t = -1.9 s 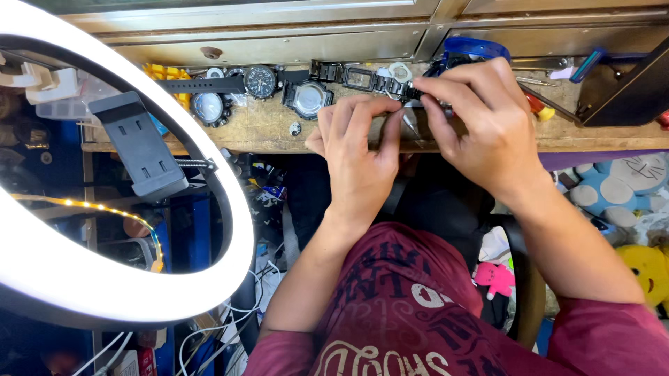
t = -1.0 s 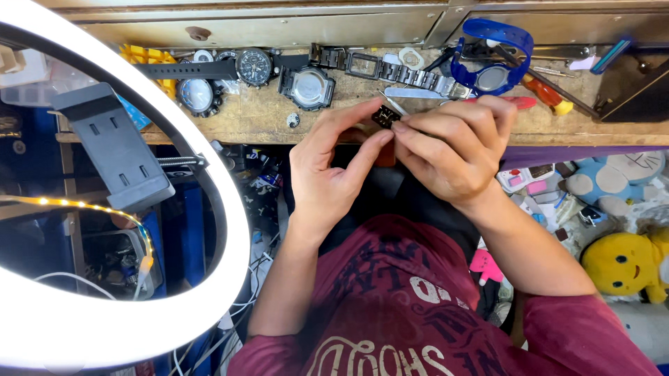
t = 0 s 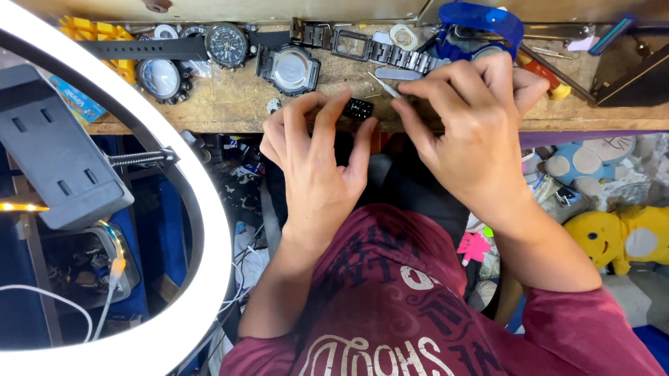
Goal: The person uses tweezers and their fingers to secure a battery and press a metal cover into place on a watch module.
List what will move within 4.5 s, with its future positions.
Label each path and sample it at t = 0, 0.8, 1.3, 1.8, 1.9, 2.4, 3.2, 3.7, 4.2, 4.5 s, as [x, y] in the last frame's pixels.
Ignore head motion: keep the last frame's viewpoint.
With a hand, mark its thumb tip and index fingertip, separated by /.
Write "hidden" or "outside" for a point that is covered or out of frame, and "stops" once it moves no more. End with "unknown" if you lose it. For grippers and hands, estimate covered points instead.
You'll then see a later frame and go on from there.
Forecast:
thin silver precision screwdriver: [390, 90] [386, 114] [387, 113] [372, 113] [374, 113] [369, 115] stops
left hand: [370, 122]/[351, 95] [360, 124]/[352, 95] [360, 121]/[352, 94] [359, 115]/[357, 94] stops
right hand: [395, 90]/[407, 91] [410, 111]/[406, 110] [410, 109]/[410, 111] [398, 110]/[395, 111] [399, 111]/[397, 110] [392, 115]/[391, 115] [390, 120]/[386, 119] stops

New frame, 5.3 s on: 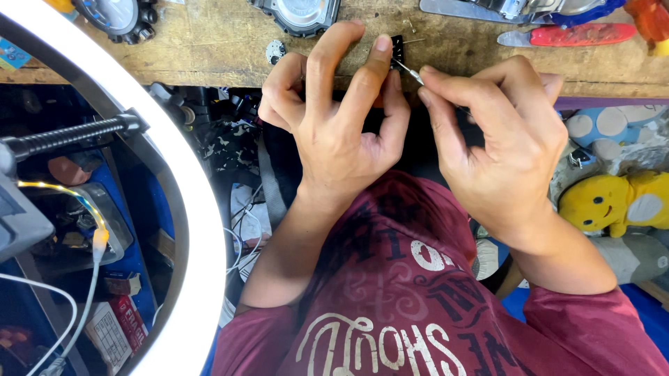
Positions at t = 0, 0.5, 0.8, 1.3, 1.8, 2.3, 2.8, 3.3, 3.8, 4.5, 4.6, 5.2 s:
small black rectangular watch module: [396, 51] [397, 51] [398, 51] [399, 51] [398, 52] [399, 50] [399, 51] [398, 52] [405, 51] [411, 59] [410, 58] [403, 58]
thin silver precision screwdriver: [416, 76] [417, 75] [414, 78] [415, 77] [416, 75] [416, 74] [419, 76] [435, 77] [455, 67] [467, 63] [468, 64] [472, 68]
left hand: [387, 70]/[390, 48] [386, 68]/[390, 46] [386, 70]/[391, 45] [387, 67]/[392, 45] [384, 70]/[392, 48] [385, 68]/[393, 47] [384, 70]/[391, 49] [388, 68]/[392, 49] [401, 71]/[397, 42] [406, 33]/[391, 39] [397, 36]/[389, 37] [407, 79]/[396, 33]
right hand: [427, 82]/[427, 76] [428, 75]/[427, 77] [423, 83]/[423, 80] [425, 81]/[424, 78] [428, 82]/[428, 76] [427, 79]/[429, 76] [429, 79]/[429, 73] [442, 73]/[441, 70] [450, 74]/[458, 57] [455, 61]/[461, 53] [456, 64]/[465, 53] [458, 73]/[464, 52]

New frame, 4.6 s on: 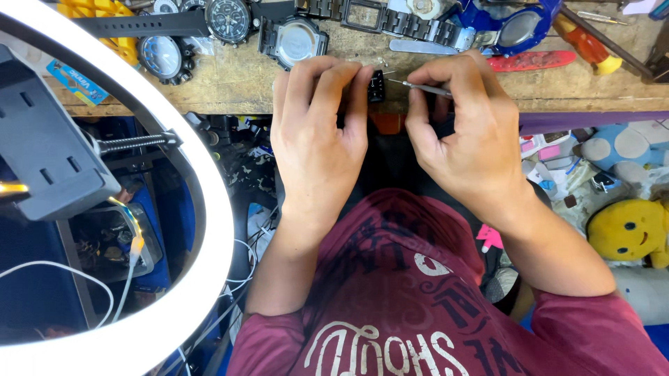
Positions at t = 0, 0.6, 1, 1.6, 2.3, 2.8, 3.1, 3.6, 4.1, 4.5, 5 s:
small black rectangular watch module: [375, 86] [374, 86] [373, 80] [379, 72] [387, 61] [395, 64] [393, 64] [377, 56] [386, 57] [391, 69] [397, 75]
thin silver precision screwdriver: [426, 89] [428, 91] [423, 120] [438, 108] [455, 93] [466, 94] [474, 89] [456, 106] [447, 121] [441, 123] [440, 122]
left hand: [364, 70]/[357, 71] [379, 102]/[365, 68] [379, 89]/[363, 70] [347, 83]/[350, 61] [355, 72]/[361, 56] [371, 73]/[364, 76] [361, 71]/[379, 51] [357, 65]/[363, 46] [374, 82]/[381, 60] [380, 93]/[385, 75] [383, 95]/[384, 74]
right hand: [419, 90]/[421, 80] [419, 96]/[419, 79] [396, 84]/[389, 73] [398, 65]/[396, 61] [411, 54]/[410, 50] [419, 56]/[421, 54] [414, 59]/[412, 63] [407, 57]/[425, 49] [392, 65]/[402, 45] [399, 83]/[409, 55] [402, 91]/[417, 59]

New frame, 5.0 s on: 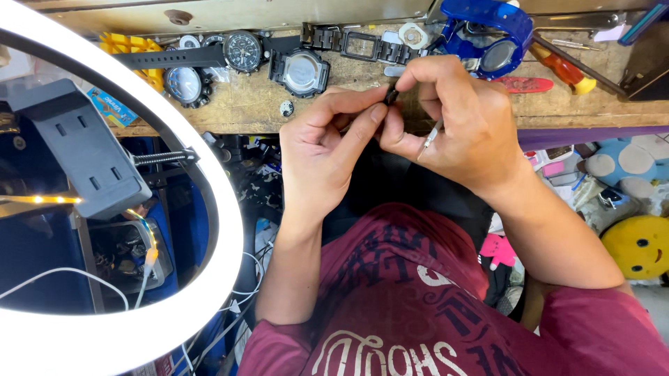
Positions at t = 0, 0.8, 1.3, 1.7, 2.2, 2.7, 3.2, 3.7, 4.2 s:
small black rectangular watch module: [391, 95] [396, 110] [387, 119] [382, 118] [386, 118] [393, 118] [399, 113] stops
thin silver precision screwdriver: [432, 137] [482, 148] [474, 151] [454, 129] [426, 129] [428, 125] [428, 117] stops
left hand: [378, 113]/[379, 95] [379, 118]/[385, 104] [381, 124]/[387, 113] [378, 124]/[380, 108] [379, 126]/[379, 107] [388, 128]/[392, 105] [392, 122]/[395, 106] [393, 120]/[397, 106] [394, 121]/[400, 104]
right hand: [397, 109]/[409, 82] [407, 114]/[419, 98] [439, 157]/[444, 111] [458, 139]/[425, 109] [442, 133]/[426, 108] [452, 124]/[432, 109] [445, 114]/[429, 103] stops

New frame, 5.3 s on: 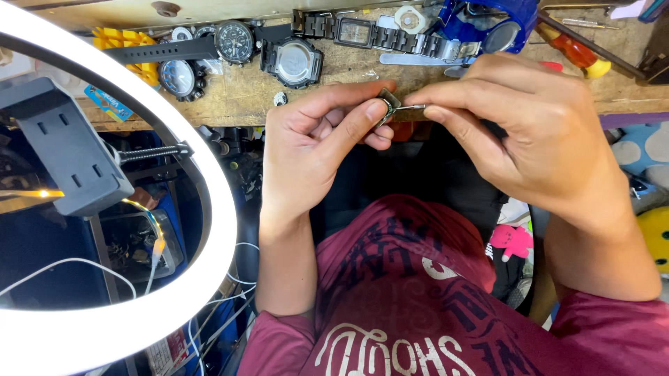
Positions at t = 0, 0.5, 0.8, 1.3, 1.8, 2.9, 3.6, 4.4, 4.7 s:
small black rectangular watch module: [388, 106] [387, 102] [383, 104] [384, 108] [382, 102] [376, 97] stops
thin silver precision screwdriver: [416, 107] [422, 106] [422, 114] [419, 119] [422, 121] [414, 111] [414, 110] [421, 110] [406, 110]
left hand: [377, 110]/[386, 86] [377, 111]/[383, 88] [377, 112]/[380, 91] [375, 111]/[380, 88] [372, 109]/[375, 86] [371, 109]/[363, 96] [367, 106]/[365, 93] [361, 98]/[369, 90] [361, 97]/[374, 77]
right hand: [427, 107]/[415, 99] [437, 102]/[422, 94] [434, 108]/[420, 100] [435, 115]/[417, 104] [438, 120]/[421, 108] [428, 114]/[415, 96] [422, 112]/[413, 93] [425, 111]/[414, 94] [418, 112]/[412, 103]

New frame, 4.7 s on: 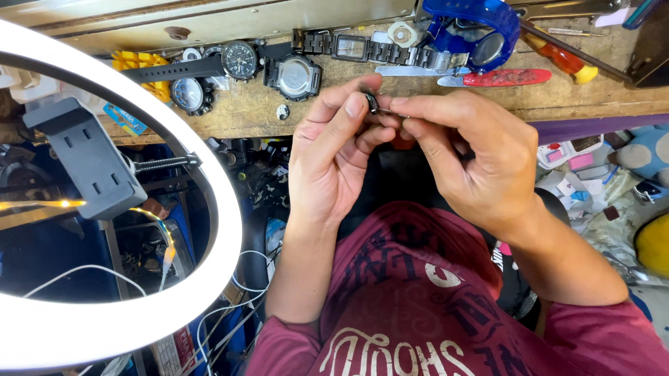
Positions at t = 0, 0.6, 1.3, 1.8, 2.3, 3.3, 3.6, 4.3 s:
small black rectangular watch module: [369, 101] [360, 82] [347, 79] [362, 70] [366, 77] [365, 84] [361, 84] [360, 90]
thin silver precision screwdriver: [397, 115] [438, 88] [386, 81] [387, 75] hidden hidden hidden hidden
left hand: [356, 105]/[368, 86] [348, 97]/[354, 73] [342, 100]/[341, 76] [365, 105]/[359, 75] [358, 103]/[357, 82] [359, 107]/[361, 99] [353, 103]/[353, 86] [354, 109]/[356, 100]
right hand: [409, 117]/[402, 108] [436, 93]/[424, 73] [391, 77]/[384, 66] [373, 80]/[370, 58] [369, 82]/[365, 59] [370, 94]/[372, 70] [366, 94]/[364, 63] [364, 99]/[363, 74]

